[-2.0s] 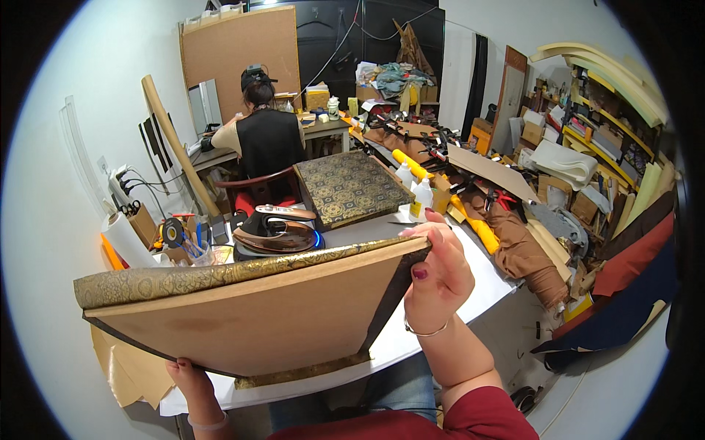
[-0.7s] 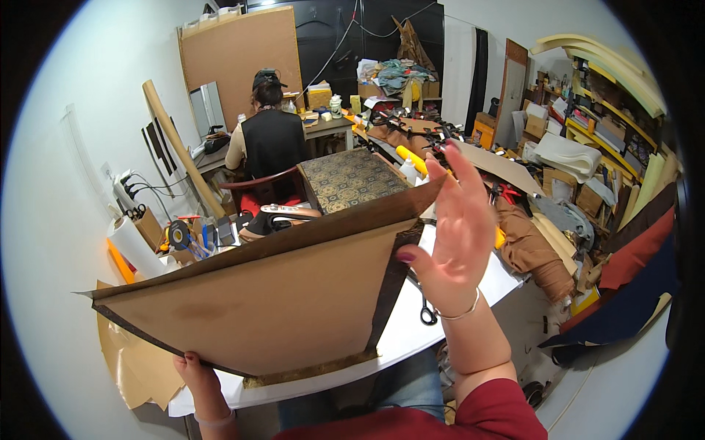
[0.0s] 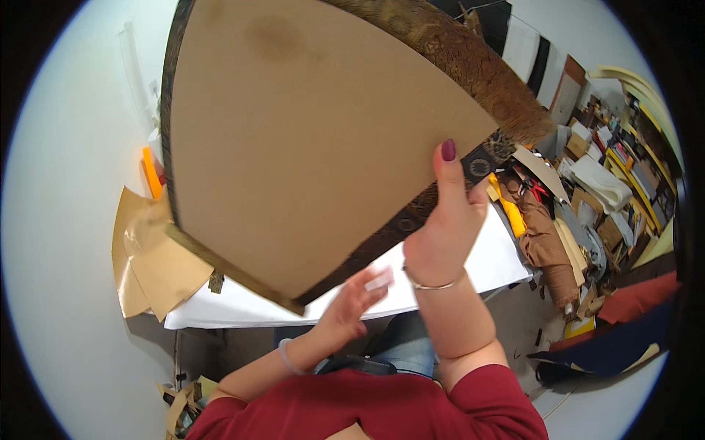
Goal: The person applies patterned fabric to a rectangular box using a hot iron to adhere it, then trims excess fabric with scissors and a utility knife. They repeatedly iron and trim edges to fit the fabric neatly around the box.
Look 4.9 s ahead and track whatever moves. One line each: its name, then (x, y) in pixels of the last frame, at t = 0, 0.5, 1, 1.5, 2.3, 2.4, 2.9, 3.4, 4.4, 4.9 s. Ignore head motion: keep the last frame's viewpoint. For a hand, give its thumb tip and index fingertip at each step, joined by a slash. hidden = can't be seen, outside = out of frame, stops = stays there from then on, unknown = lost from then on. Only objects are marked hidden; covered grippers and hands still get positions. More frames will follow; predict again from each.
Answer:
board covered with patterned fabric: (314, 143) (247, 145) (170, 161) (172, 166) (251, 198) (269, 206) (395, 293) (402, 311) (333, 303) (386, 302)
black and copper cordless iron: (333, 152) (333, 152) (333, 152) (322, 166) (334, 308) (353, 322) (475, 381) (449, 410) (466, 368) (440, 423)
left hand: (370, 307)/(381, 263) (191, 246)/(201, 203) (173, 240)/(176, 222) (157, 241)/(164, 218) (201, 238)/(213, 222) (216, 246)/(231, 230) (349, 326)/(362, 313) (363, 338)/(374, 325) (333, 363)/(321, 332) (315, 376)/(317, 331)
right hand: (447, 152)/(449, 132) (379, 199)/(365, 182) (253, 282)/(246, 280) (327, 160)/(337, 149) (363, 224)/(327, 232) (384, 240)/(349, 246) (469, 339)/(450, 329) (479, 365)/(453, 357) (509, 370)/(484, 352) (482, 341)/(455, 325)

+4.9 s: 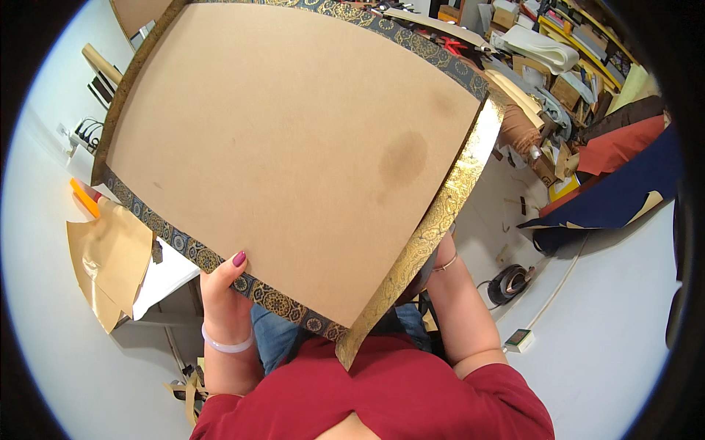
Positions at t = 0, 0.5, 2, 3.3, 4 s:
board covered with patterned fabric: (281, 154) (247, 155) (248, 154) (224, 142) (199, 157)
black and copper cordless iron: (416, 284) (424, 217) (431, 166) (427, 143) (427, 143)
left hand: (234, 258)/(230, 215) (223, 262)/(212, 220) (197, 270)/(195, 229) (189, 268)/(182, 224) (200, 287)/(183, 243)
right hand: (435, 179)/(397, 172) (455, 178)/(416, 172) (442, 145)/(403, 133) (452, 136)/(418, 121) (456, 136)/(423, 130)

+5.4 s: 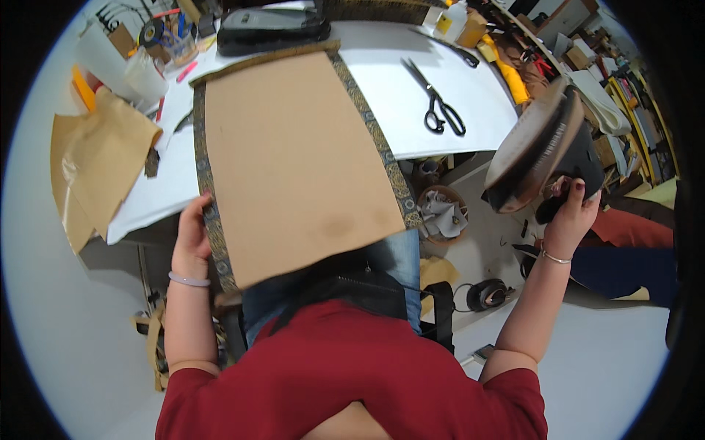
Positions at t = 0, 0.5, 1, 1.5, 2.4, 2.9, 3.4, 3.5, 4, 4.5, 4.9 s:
board covered with patterned fabric: (297, 165) (287, 170) hidden hidden hidden hidden (295, 183) (300, 178) (320, 172) (319, 172) (319, 182)
black and copper cordless iron: (542, 148) (427, 184) (427, 184) (417, 183) (402, 182) (462, 117) (489, 233) (481, 235) (458, 223) (444, 227) (454, 228)
left hand: (206, 195)/(221, 189) (258, 237)/(277, 229) unknown
right hand: (577, 177)/(576, 171) (463, 193)/(462, 153) (470, 195)/(453, 167) (467, 191)/(445, 163) (453, 171)/(430, 160) (499, 126)/(513, 105) (524, 233)/(504, 228) (518, 235)/(498, 229) (492, 223)/(470, 220) (475, 227)/(452, 217) (488, 231)/(468, 233)

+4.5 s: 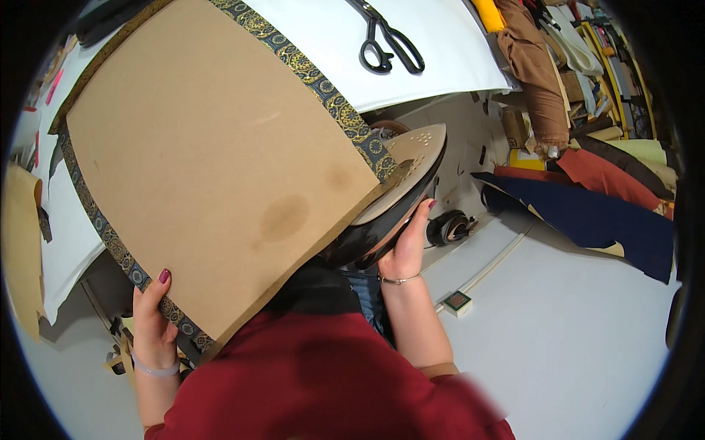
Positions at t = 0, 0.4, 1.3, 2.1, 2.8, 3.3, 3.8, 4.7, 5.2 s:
board covered with patterned fabric: (215, 165) (217, 177) (219, 183) (170, 153) (174, 147) (177, 151) hidden hidden hidden
black and copper cordless iron: (391, 196) (403, 200) (426, 189) hidden hidden hidden hidden hidden hidden
large black scissors: (380, 31) (380, 31) (380, 31) (380, 31) (380, 31) (380, 31) (380, 31) (380, 31) (366, 35)
left hand: (160, 273)/(166, 250) (168, 285)/(169, 257) (184, 289)/(180, 261) (164, 249)/(177, 234) (166, 237)/(175, 221) (151, 242)/(151, 227) unknown
right hand: (432, 198)/(400, 182) (449, 206)/(423, 209) (496, 200)/(466, 193) unknown

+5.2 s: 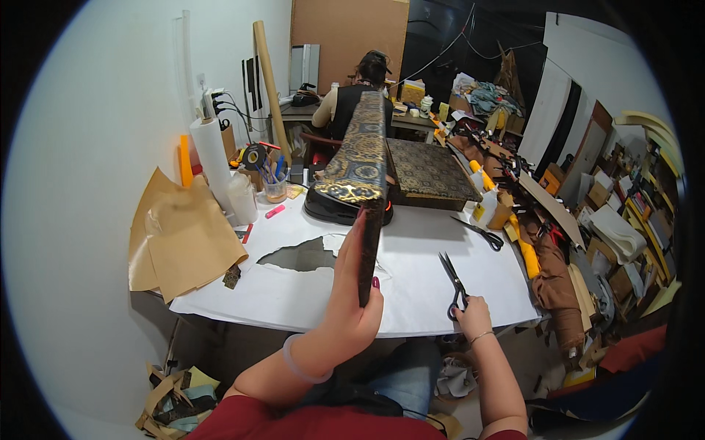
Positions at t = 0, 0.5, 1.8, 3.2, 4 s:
board covered with patterned fabric: (366, 198) (408, 222) (396, 196) (407, 211) (435, 231)
large black scissors: (456, 286) (555, 240) (466, 228) (568, 176) (549, 258)
left hand: (372, 293)/(361, 226) (381, 311)/(412, 260) (360, 303)/(360, 238) (387, 299)/(392, 233) (432, 311)/(461, 251)
right hand: (455, 312)/(467, 308) (527, 291)/(536, 275) (502, 299)/(556, 240) (554, 330)/(624, 267) (552, 370)/(624, 296)

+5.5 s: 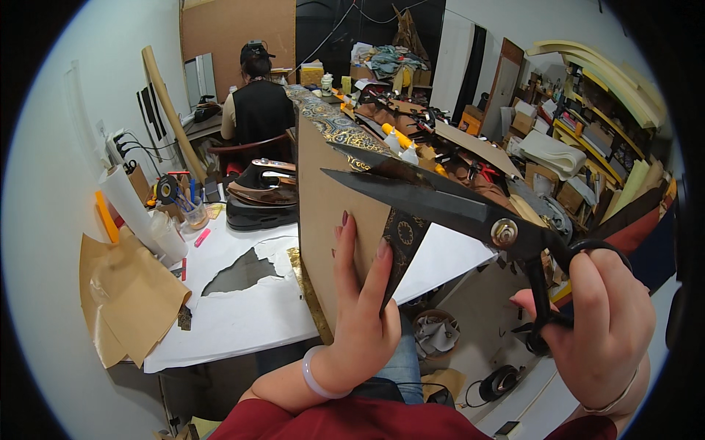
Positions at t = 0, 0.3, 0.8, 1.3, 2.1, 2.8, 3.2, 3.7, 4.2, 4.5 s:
board covered with patterned fabric: (347, 214) (346, 214) (341, 206) (301, 239) (290, 277) (285, 271) (302, 211) (320, 203) (313, 199) (310, 199)
large black scissors: (479, 218) (485, 214) (394, 91) (283, 168) (266, 154) (237, 131) (399, 77) (432, 211) (418, 225) (412, 228)
patterned fabric offcuts: (380, 161) (396, 157) (296, 140) (139, 140) (164, 286) (176, 316) (183, 318) stops
left hand: (373, 295)/(382, 235) (374, 295)/(384, 235) (365, 294)/(375, 244) (272, 381)/(168, 234) unknown
right hand: (537, 316)/(573, 254) (562, 290)/(582, 253) (440, 235)/(461, 164) (353, 256)/(394, 192) (343, 234)/(366, 177) (313, 243)/(350, 185) (398, 212)/(423, 151) (467, 281)/(504, 198) (462, 280)/(498, 206) (460, 283)/(495, 208)

